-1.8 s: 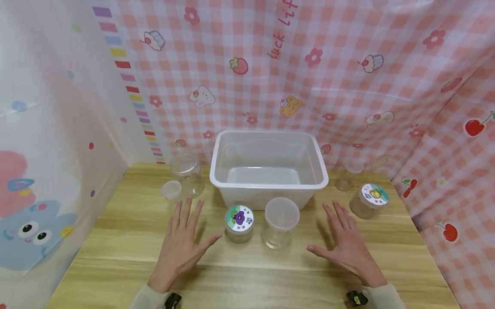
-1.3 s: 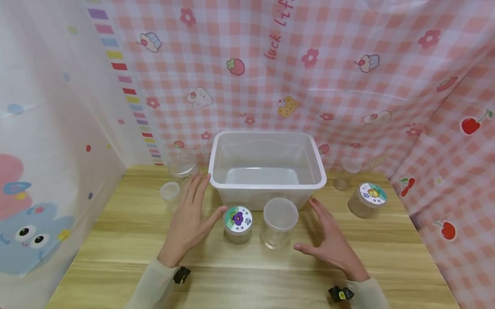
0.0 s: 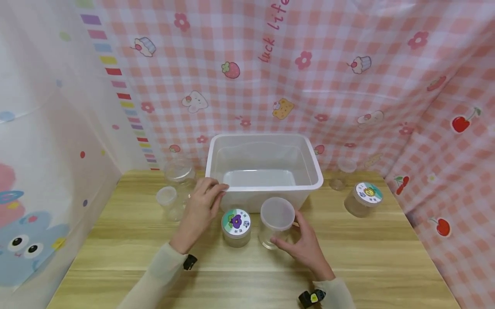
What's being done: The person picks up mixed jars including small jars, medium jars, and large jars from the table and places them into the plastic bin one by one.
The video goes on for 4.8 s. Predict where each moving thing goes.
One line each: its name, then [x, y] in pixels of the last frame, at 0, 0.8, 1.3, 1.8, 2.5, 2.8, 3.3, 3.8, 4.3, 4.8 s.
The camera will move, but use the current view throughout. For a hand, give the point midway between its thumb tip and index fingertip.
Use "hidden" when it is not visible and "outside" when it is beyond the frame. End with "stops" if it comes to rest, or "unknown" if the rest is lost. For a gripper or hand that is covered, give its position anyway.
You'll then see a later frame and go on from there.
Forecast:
large clear jar with translucent lid: [275, 223] [277, 222] [281, 215] [292, 203] [302, 180] [304, 168] [300, 156] [293, 152] [283, 160] [246, 177]
right hand: [276, 220] [277, 220] [282, 212] [292, 202] [302, 182] [304, 170] [299, 157] [292, 152] [284, 161] [284, 162]

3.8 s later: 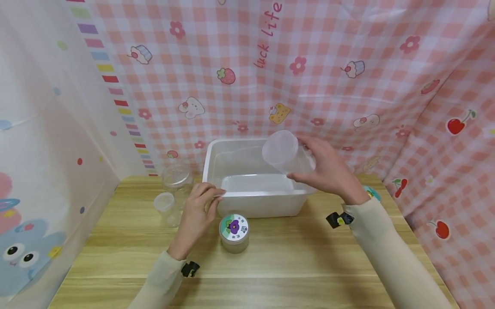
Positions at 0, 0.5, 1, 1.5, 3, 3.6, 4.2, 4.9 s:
large clear jar with translucent lid: [288, 155] [280, 164] [242, 181] stops
right hand: [288, 156] [281, 164] [280, 165] [279, 168] [260, 219] [255, 227] [245, 229] [237, 227]

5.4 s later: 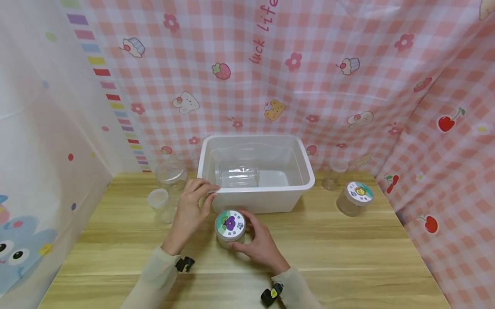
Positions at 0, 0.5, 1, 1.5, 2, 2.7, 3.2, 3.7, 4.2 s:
jar with purple fruit lid: [230, 228] [234, 231] [238, 231] [246, 221] [258, 205] [276, 178] [287, 164] [290, 161] [289, 168]
right hand: [233, 224] [236, 227] [242, 226] [249, 217] [260, 202] [279, 177] [286, 164] [286, 160] [286, 164]

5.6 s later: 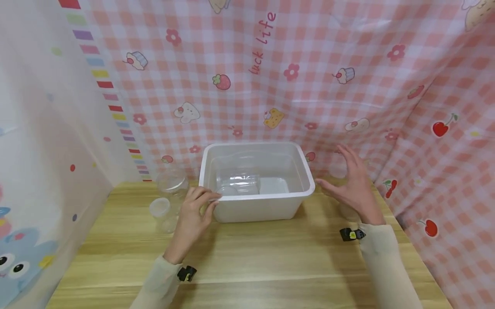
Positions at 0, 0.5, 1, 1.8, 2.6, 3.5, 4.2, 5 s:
jar with yellow fruit lid: [356, 202] [356, 202] [356, 202] [353, 205] [351, 205] [344, 199] [342, 186] [332, 172]
right hand: [323, 163] [348, 173] [352, 180] [354, 194] [351, 197] [345, 191] [342, 180] [331, 167]

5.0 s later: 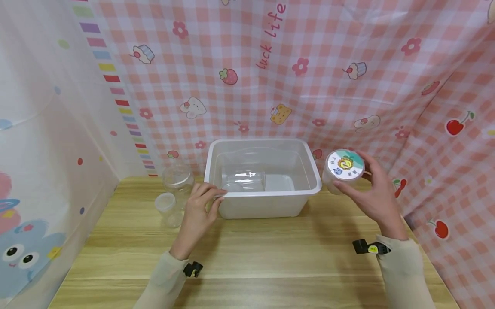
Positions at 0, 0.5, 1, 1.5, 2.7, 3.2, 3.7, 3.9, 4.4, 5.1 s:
jar with yellow fruit lid: [342, 171] [323, 163] [310, 162] [280, 180] stops
right hand: [339, 166] [319, 159] [304, 162] [303, 165] [330, 163] [337, 164] [340, 167] stops

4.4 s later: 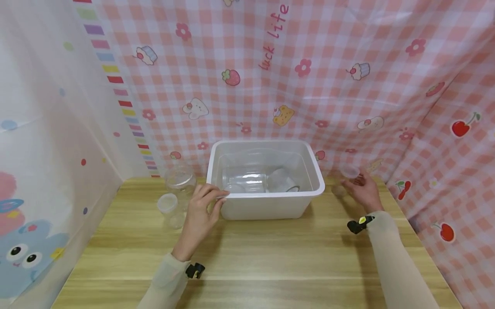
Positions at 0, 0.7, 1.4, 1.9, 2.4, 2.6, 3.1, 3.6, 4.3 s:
small clear jar with translucent lid: [345, 179] [346, 180] [345, 176] [342, 171] [342, 163] [339, 160] [326, 157] [307, 154] hidden
right hand: [343, 171] [343, 171] [341, 171] [338, 164] [337, 159] [335, 156] [321, 152] [302, 153] [286, 160]

